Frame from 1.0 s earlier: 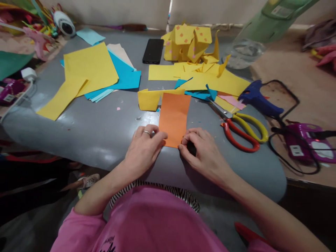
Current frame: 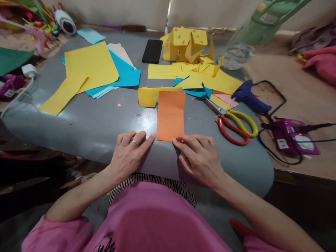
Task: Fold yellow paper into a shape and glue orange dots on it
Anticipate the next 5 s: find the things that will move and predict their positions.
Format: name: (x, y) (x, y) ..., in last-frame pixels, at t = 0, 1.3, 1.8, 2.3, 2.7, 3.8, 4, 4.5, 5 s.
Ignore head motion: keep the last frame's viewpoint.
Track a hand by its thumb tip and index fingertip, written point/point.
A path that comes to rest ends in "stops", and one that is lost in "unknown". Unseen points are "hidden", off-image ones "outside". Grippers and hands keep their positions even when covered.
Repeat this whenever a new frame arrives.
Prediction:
left hand: (144, 145)/(158, 136) (159, 138)/(159, 139) (161, 139)/(159, 140) (160, 139)/(158, 141) (158, 137)/(156, 140) (161, 150)/(168, 141) (159, 151)/(167, 142) (158, 151)/(166, 142) (158, 152)/(169, 143)
right hand: (181, 149)/(173, 143) (175, 140)/(175, 141) (175, 140)/(175, 142) (173, 142)/(174, 143) (172, 141)/(175, 143) (173, 139)/(178, 142) (173, 139)/(177, 142) (178, 140)/(180, 141) (181, 154)/(176, 145)

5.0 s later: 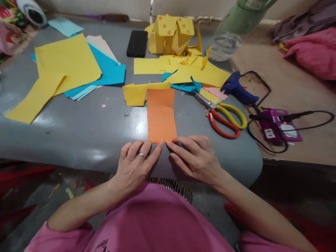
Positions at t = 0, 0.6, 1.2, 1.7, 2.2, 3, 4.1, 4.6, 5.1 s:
orange paper sheet: (161, 115) (162, 117) (173, 114) (168, 115) (168, 113) (168, 111) (172, 111) (172, 113) (166, 100)
left hand: (149, 153)/(160, 143) (145, 153)/(155, 144) (165, 153)/(169, 137) (164, 152)/(165, 138) (158, 149)/(158, 135) (154, 131)/(154, 126) (159, 128)/(163, 130) (156, 94)/(178, 137) (179, 113)/(175, 119)
right hand: (173, 153)/(167, 144) (170, 152)/(167, 144) (167, 149)/(167, 139) (166, 149)/(167, 138) (174, 150)/(176, 139) (203, 132)/(203, 140) (181, 132)/(177, 133) (200, 121)/(185, 131) (182, 108)/(175, 114)

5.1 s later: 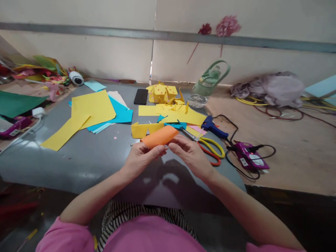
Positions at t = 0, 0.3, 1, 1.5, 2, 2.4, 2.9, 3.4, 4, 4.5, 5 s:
orange paper sheet: (160, 137) (158, 138) (146, 120) (158, 121) (150, 141) (140, 146) (129, 139) (131, 142) (132, 153) (130, 161) (130, 160)
red and yellow handled scissors: (202, 145) (202, 145) (202, 146) (183, 119) (164, 119) (160, 125) (181, 150) (180, 155) (180, 160) (180, 164) (181, 166)
left hand: (167, 146)/(166, 150) (165, 148)/(165, 150) (152, 125)/(157, 127) (169, 130)/(170, 132) (141, 132)/(139, 125) (149, 129)/(145, 132) (129, 115)/(131, 121) (130, 120)/(131, 124) (137, 138)/(139, 136) (141, 148)/(142, 145) (140, 149)/(142, 147)
right hand: (169, 143)/(166, 146) (171, 136)/(172, 142) (209, 153)/(205, 145) (168, 128)/(170, 126) (158, 136)/(161, 126) (155, 139)/(159, 126) (184, 157)/(175, 156) (182, 153)/(180, 167) (190, 165)/(179, 173) (181, 171)/(179, 176) unknown

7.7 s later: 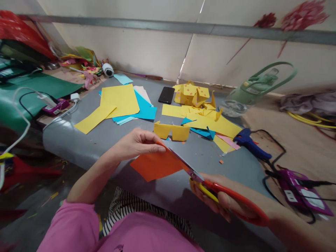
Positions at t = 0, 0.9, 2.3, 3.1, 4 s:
orange paper sheet: (158, 163) (160, 167) (159, 156) hidden (161, 125)
red and yellow handled scissors: (204, 183) (203, 184) (227, 163) stops
narrow orange paper strip: hidden hidden (179, 140) (194, 137) (180, 150)
left hand: (166, 150)/(167, 150) (169, 157)/(169, 158) (172, 133)/(170, 140) unknown
right hand: (202, 193)/(204, 198) (199, 200)/(198, 195) (201, 146)/(197, 141) (194, 138)/(191, 142) (190, 154)/(180, 152)

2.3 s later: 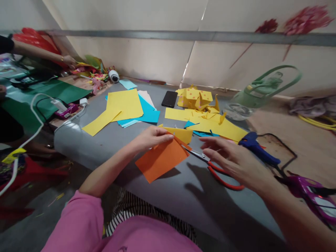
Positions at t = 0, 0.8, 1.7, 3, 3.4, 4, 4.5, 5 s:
orange paper sheet: (162, 158) hidden (162, 128) stops
narrow orange paper strip: (182, 143) (196, 140) (182, 153) (185, 158) (186, 156) (183, 153) (178, 147) (168, 141)
right hand: (203, 149)/(199, 144) (196, 141)/(194, 145) (192, 157)/(182, 155) (186, 155)/(186, 156) (188, 154)/(189, 156) (190, 155)/(193, 160) (199, 165)/(197, 163) (224, 175)/(224, 174)

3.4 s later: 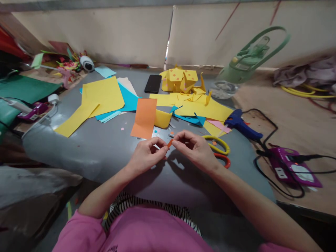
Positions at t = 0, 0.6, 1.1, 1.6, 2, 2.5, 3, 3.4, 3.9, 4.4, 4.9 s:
red and yellow handled scissors: (212, 150) (212, 150) (212, 150) (203, 149) (187, 154) (184, 155) (186, 157) (187, 157) (187, 157) (200, 153) (214, 149)
narrow orange paper strip: (170, 143) (166, 141) (160, 135) (149, 131) (146, 131) (143, 134) (143, 134) (143, 135) (143, 135) (142, 132) (159, 141)
left hand: (168, 148)/(166, 151) (161, 134)/(161, 138) (164, 135)/(159, 138) (151, 130)/(148, 132) (147, 130)/(145, 133) (148, 135)/(145, 137) (150, 136)/(147, 138) (150, 137)/(146, 139) (149, 137)/(147, 139) (145, 130)/(143, 132) (163, 142)/(160, 143)
right hand: (171, 141)/(173, 143) (172, 143)/(177, 146) (184, 151)/(182, 149) (210, 156)/(210, 155) (178, 167)/(186, 155) (175, 169)/(190, 159) (177, 170)/(191, 161) stops

